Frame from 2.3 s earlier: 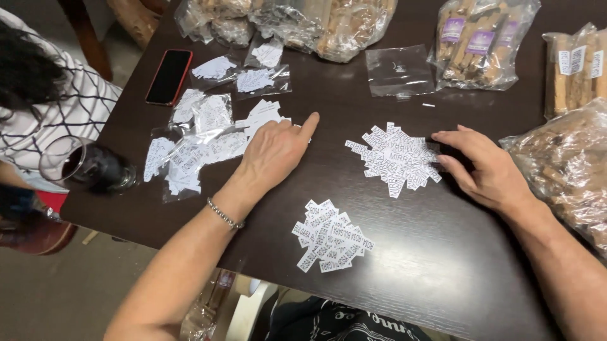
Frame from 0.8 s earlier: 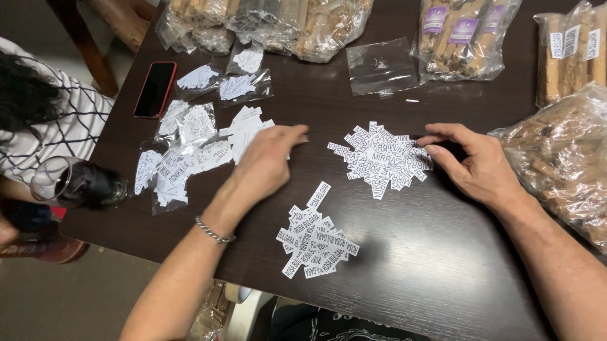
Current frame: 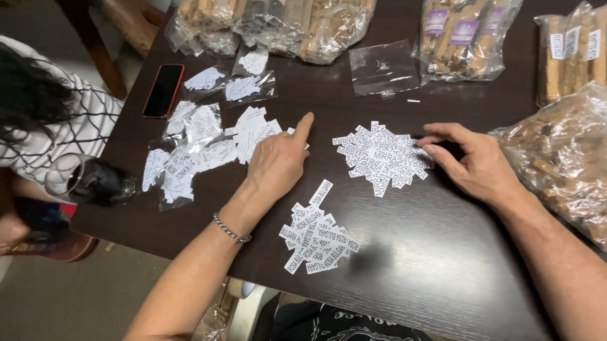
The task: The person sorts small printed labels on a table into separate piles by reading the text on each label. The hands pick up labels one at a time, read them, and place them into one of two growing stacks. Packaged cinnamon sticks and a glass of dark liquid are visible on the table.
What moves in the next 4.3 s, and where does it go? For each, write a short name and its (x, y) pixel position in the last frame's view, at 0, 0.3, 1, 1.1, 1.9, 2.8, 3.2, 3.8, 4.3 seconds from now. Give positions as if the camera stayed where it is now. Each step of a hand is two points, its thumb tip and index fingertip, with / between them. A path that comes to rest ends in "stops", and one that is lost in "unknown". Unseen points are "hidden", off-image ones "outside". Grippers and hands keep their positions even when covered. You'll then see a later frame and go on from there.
small white printed label: hidden hidden (308, 145) (308, 143) (319, 138) hidden hidden hidden hidden
small white Mirra label: hidden hidden hidden hidden hidden hidden (313, 130) (343, 130) (343, 130)
left hand: (299, 154)/(308, 116) (278, 148)/(304, 113) (290, 134)/(319, 116) (292, 140)/(317, 118) (312, 139)/(324, 139) (273, 134)/(290, 120) (312, 130)/(306, 111) (277, 142)/(304, 128) (285, 139)/(312, 129)

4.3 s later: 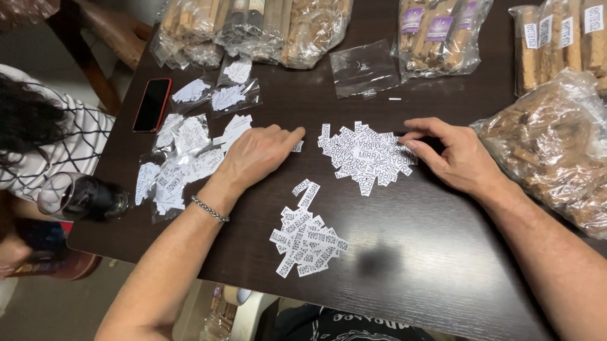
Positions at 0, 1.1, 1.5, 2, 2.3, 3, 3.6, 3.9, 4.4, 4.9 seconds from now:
pile of face-down white labels: (235, 130) (235, 130) (235, 130) (235, 130) (235, 130) (235, 130) (235, 130) (235, 144) (270, 141) (263, 140)
small white Mirra label: (301, 188) (301, 188) (289, 142) hidden hidden hidden hidden hidden hidden hidden
small white Mirra label: (298, 146) (305, 145) (310, 139) hidden hidden hidden hidden hidden hidden hidden
left hand: (270, 144)/(295, 133) (275, 186)/(301, 178) (268, 172)/(297, 140) (299, 149)/(309, 109) (225, 144)/(212, 114) (242, 144)/(241, 140) (312, 134)/(316, 122) (222, 138)/(217, 123) (262, 146)/(279, 132) (246, 165)/(255, 135)

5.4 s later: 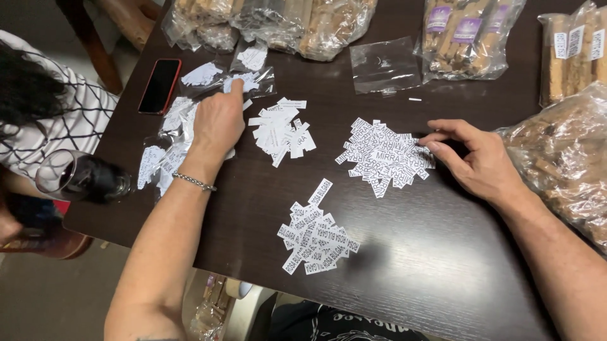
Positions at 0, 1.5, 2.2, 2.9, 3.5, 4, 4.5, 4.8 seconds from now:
small white paper label: (247, 104) (254, 299) (356, 181) hidden hidden hidden hidden hidden
small white printed label: hidden hidden hidden hidden (280, 162) (338, 159) (341, 158) hidden
left hand: (221, 109)/(235, 94) (264, 290)/(272, 286) (351, 161)/(338, 134) (271, 153)/(269, 131) (269, 151)/(268, 163) (332, 142)/(332, 153) (293, 136)/(295, 118) (282, 127)/(306, 111)

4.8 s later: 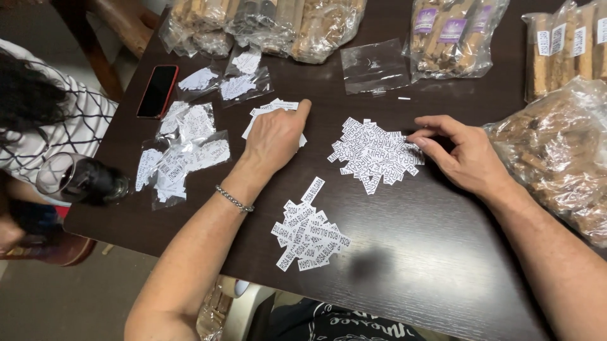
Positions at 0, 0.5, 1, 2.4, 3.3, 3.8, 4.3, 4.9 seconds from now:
pile of face-down white labels: (275, 116) (275, 116) (275, 116) (276, 123) (261, 129) stops
small clump of white labels: hidden hidden hidden hidden hidden (292, 172) (277, 165) (277, 165)
left hand: (275, 129)/(298, 113) (293, 127)/(290, 120) (304, 123)/(304, 111) (261, 140)/(279, 114) (285, 135)/(310, 95) (281, 165)/(301, 133) (244, 155)/(253, 123) (274, 156)/(294, 111)

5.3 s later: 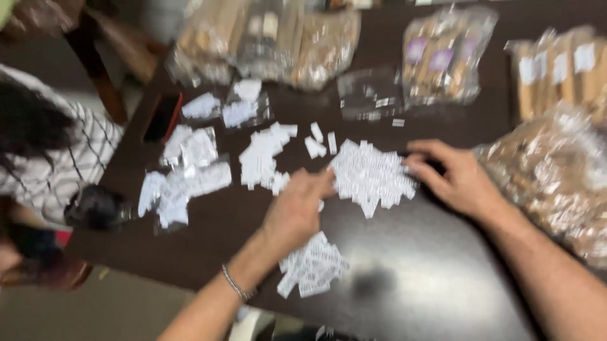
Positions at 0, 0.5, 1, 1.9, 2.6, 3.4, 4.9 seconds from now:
small white paper label: (317, 133) (317, 133) (317, 133) hidden hidden (254, 228) (256, 307)
few overlapping white labels: (315, 148) (315, 148) (315, 148) (322, 141) (289, 182) (245, 237) (251, 325)
left hand: (311, 198)/(329, 171) (300, 171)/(327, 132) (296, 142)/(300, 111) (307, 137)/(328, 123) (271, 206)/(299, 195) (239, 232)/(255, 207) (251, 317)/(253, 313)
right hand: (410, 167)/(409, 148) (412, 167)/(407, 146) (411, 164)/(407, 143) (415, 163)/(410, 142) (415, 164)/(411, 144) (310, 237)/(297, 200) (394, 168)/(394, 142)

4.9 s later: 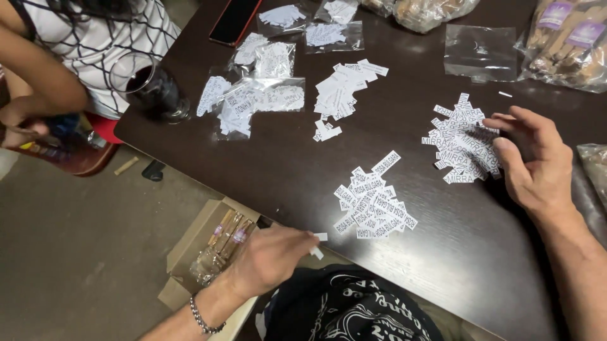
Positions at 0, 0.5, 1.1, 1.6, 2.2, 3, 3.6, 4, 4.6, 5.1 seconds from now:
small white paper label: (320, 237) (354, 158) (450, 109) hidden hidden hidden hidden hidden hidden hidden
few overlapping white labels: (316, 252) (361, 170) (430, 121) hidden hidden hidden hidden hidden hidden hidden
small clump of white labels: (326, 131) (326, 131) (326, 131) (326, 131) (330, 131) (317, 126) (334, 135) (393, 128) (418, 116) hidden
left hand: (311, 244)/(315, 242) (351, 172)/(337, 121) (445, 117)/(435, 74) (333, 74)/(342, 54) (313, 127)/(333, 119) (314, 123)/(312, 130) (342, 130)/(338, 127) (407, 126)/(400, 111) (428, 106)/(426, 84) (447, 139)/(475, 115)
right hand: (500, 140)/(514, 111) (553, 117)/(565, 97) (577, 109)/(580, 91) (576, 107)/(576, 97) (575, 107)/(571, 99) (571, 105)/(566, 98) (572, 107)/(567, 99) (568, 109)/(562, 100) (560, 109)/(553, 96) (559, 109)/(553, 98)

